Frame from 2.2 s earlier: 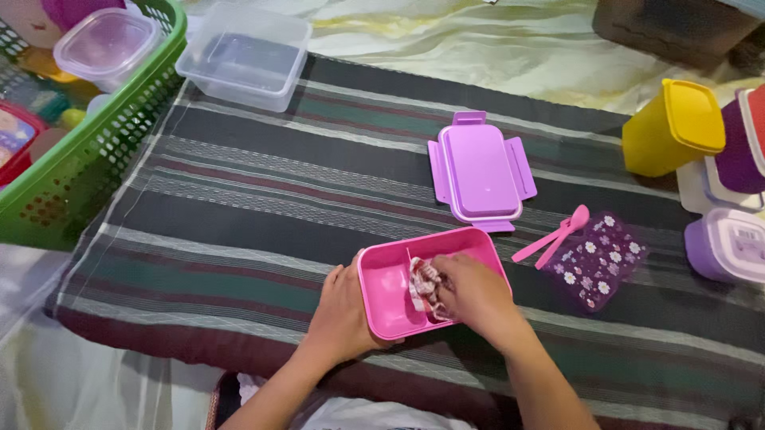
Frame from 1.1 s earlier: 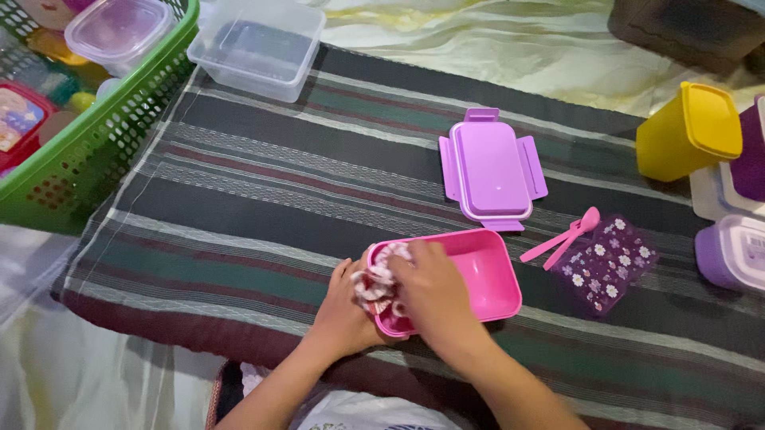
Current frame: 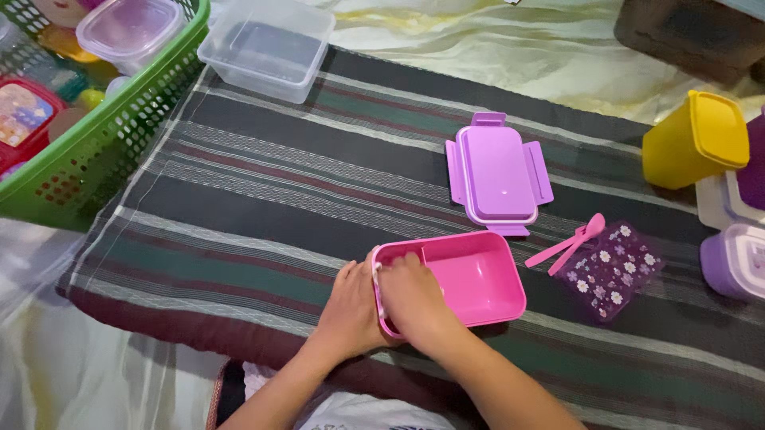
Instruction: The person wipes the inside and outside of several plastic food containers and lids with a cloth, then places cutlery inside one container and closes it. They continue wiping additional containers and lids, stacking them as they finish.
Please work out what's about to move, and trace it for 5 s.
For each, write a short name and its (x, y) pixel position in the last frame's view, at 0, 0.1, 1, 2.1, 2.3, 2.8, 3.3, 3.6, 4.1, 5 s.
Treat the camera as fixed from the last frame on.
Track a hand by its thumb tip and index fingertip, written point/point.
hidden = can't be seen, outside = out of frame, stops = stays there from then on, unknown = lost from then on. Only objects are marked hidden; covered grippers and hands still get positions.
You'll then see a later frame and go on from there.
pink divided lunch box: (448, 284) (448, 285) (449, 283) (436, 270) (423, 286) (436, 271) (425, 289) (403, 273) (404, 286) (411, 268)
red and white checked cloth: (380, 287) (384, 308) (388, 314) (397, 325) (447, 262) (403, 326) (479, 247) (490, 261) (409, 269) (363, 293)
left hand: (409, 333)/(382, 255) (407, 338)/(377, 254) (413, 351)/(375, 251) (379, 310)/(400, 312) (380, 308)/(390, 321) (377, 312)/(397, 314) (395, 312)/(386, 326) (334, 266)/(363, 261) (340, 269)/(371, 269) (374, 289)/(376, 269)
right hand: (391, 290)/(390, 281) (398, 310)/(394, 297) (404, 304)/(398, 292) (386, 352)/(396, 320) (457, 277)/(455, 251) (399, 340)/(403, 309) (474, 261)/(481, 235) (506, 252)/(500, 235) (416, 284)/(405, 254) (339, 323)/(331, 295)

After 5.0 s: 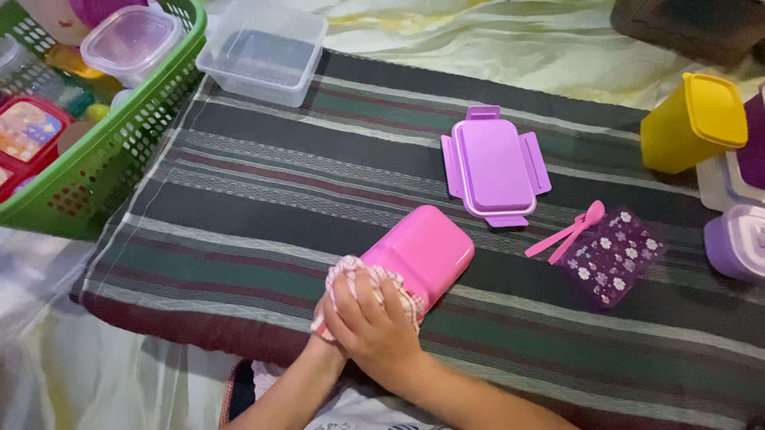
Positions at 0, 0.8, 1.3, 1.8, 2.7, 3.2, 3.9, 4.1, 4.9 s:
pink divided lunch box: (412, 265) (406, 291) (368, 239) (313, 189) stops
lilac lid with locking flaps: (494, 166) (494, 166) (494, 166) (494, 166) (444, 259) (430, 257) stops
red and white checked cloth: (362, 290) (496, 288) (488, 295) (531, 332) (509, 315) (412, 246) (397, 268) (435, 218) (420, 206)
left hand: (376, 287)/(377, 267) (337, 282)/(366, 281) (366, 301)/(341, 306) (414, 275)/(415, 238) (390, 340)/(399, 320) (378, 339)/(391, 319) stops
right hand: (339, 321)/(331, 293) (475, 298)/(500, 279) (502, 279)/(492, 260) (554, 317)/(527, 293) (519, 303)/(515, 276) (414, 264)/(404, 233) (405, 275)/(391, 253) (442, 233)/(429, 207) (416, 219)/(408, 203)

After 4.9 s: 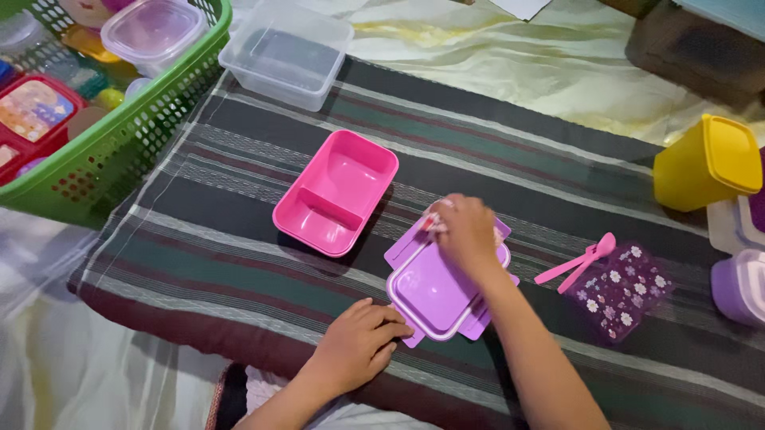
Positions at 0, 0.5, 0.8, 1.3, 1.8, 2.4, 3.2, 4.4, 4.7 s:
lilac lid with locking flaps: (448, 274) (453, 273) (451, 276) (455, 274) (446, 251) (451, 298) (444, 301) (439, 312) (416, 323)
red and white checked cloth: (438, 220) (410, 271) (466, 224) (424, 326) (609, 370) (416, 322) (470, 271) (532, 216) (528, 215)
left hand: (394, 348)/(407, 332) (402, 341)/(406, 332) (405, 346)/(405, 332) (405, 351)/(404, 333) (376, 280)/(393, 282) (381, 329)/(383, 328) (384, 333)/(384, 331) (374, 334)/(375, 335) (334, 331)/(337, 331)
right hand: (433, 232)/(426, 216) (414, 288)/(407, 262) (468, 243)/(462, 218) (437, 342)/(425, 317) (631, 364)/(619, 339) (417, 340)/(407, 313) (468, 290)/(463, 265) (530, 221)/(527, 202) (504, 206)/(530, 173)

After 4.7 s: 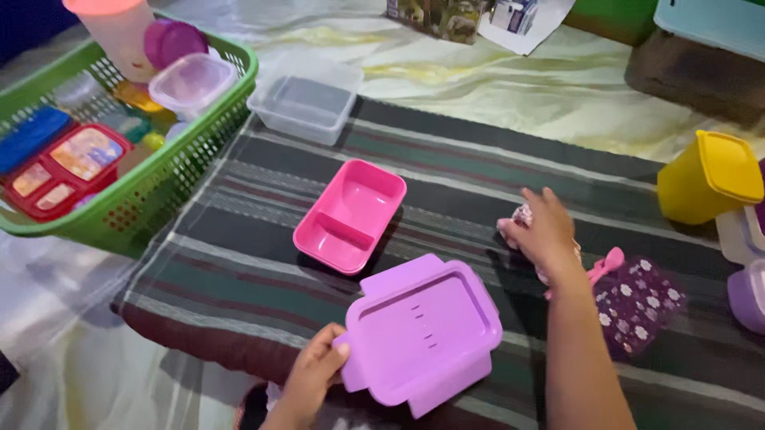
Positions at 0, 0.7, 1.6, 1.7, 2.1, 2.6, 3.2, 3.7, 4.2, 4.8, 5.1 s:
pink divided lunch box: (350, 216) (376, 215) (416, 318) (416, 318) hidden hidden hidden hidden hidden hidden hidden
lilac lid with locking flaps: (422, 333) (349, 291) (431, 292) (429, 292) stops
left hand: (346, 347)/(349, 347) (244, 307)/(265, 302) (350, 281)/(357, 282) (349, 285)/(353, 284) (346, 298)/(350, 299) (341, 292)/(341, 263) (371, 302)/(359, 254) (369, 302)/(359, 255) (369, 302)/(361, 258) stops
right hand: (504, 223)/(527, 190) (427, 259)/(424, 240) (507, 280)/(498, 278) (503, 282)/(496, 280) (500, 285)/(492, 282) (451, 308)/(467, 237) (391, 318)/(400, 245) (389, 318)/(398, 246) (388, 311)/(397, 245) (425, 362)/(417, 312) (425, 350)/(422, 327)

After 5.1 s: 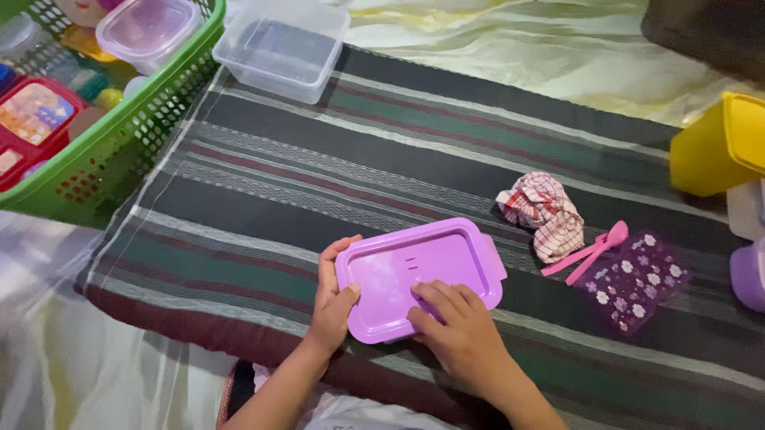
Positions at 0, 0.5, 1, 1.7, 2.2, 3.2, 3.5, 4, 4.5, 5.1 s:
lilac lid with locking flaps: (417, 281) (413, 282) (413, 284) (447, 320) (447, 317) (450, 321) (451, 319) (447, 319) (449, 316) (452, 322)
pink plastic spoon: (599, 251) (599, 251) (599, 251) (592, 243) (618, 238) (357, 245) (353, 247) (451, 201) (453, 298) (456, 300)
left hand: (356, 289)/(348, 242) (353, 293)/(347, 244) (355, 293)/(348, 245) (386, 301)/(396, 255) (386, 301)/(396, 254) (390, 304)/(399, 257) (392, 302)/(400, 255) (390, 302)/(399, 255) (391, 301)/(399, 254) (412, 301)/(415, 291)
right hand: (416, 339)/(413, 316) (463, 287)/(488, 251) (497, 273)/(504, 248) (580, 246)/(600, 255) (603, 244)/(610, 250) (428, 248)/(425, 238) (376, 235)/(365, 221) (448, 197)/(448, 194) (424, 315)/(416, 280) (472, 312)/(477, 301)

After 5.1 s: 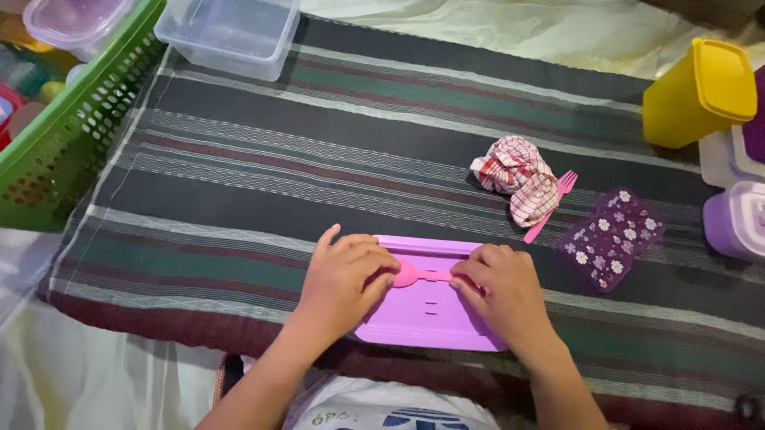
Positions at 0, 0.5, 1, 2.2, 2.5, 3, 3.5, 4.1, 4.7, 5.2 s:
pink plastic fork: (551, 208) (551, 208) (551, 208) (584, 195) (442, 291) (430, 312) (433, 313) (444, 312) stops
translucent purple floral cover: (611, 239) (611, 239) (611, 239) (611, 239) (611, 239) (611, 239) (611, 239) (618, 239) (615, 238) (524, 246)
left hand: (390, 280)/(393, 270) (412, 290)/(418, 283) (417, 293)/(420, 284) (405, 292)/(416, 277) (392, 268)/(402, 253) (401, 316)/(403, 301) (407, 320)/(406, 308) (401, 324)/(402, 302) (407, 326)/(410, 309) (391, 297)/(391, 275)
right hand: (453, 285)/(457, 273) (448, 293)/(442, 281) (444, 295)/(441, 284) (574, 210)/(576, 191) (453, 304)/(445, 280) (440, 323)/(443, 310) (445, 322)/(450, 317) (570, 247)/(632, 231) (561, 245)/(623, 236) (515, 315)/(540, 240)

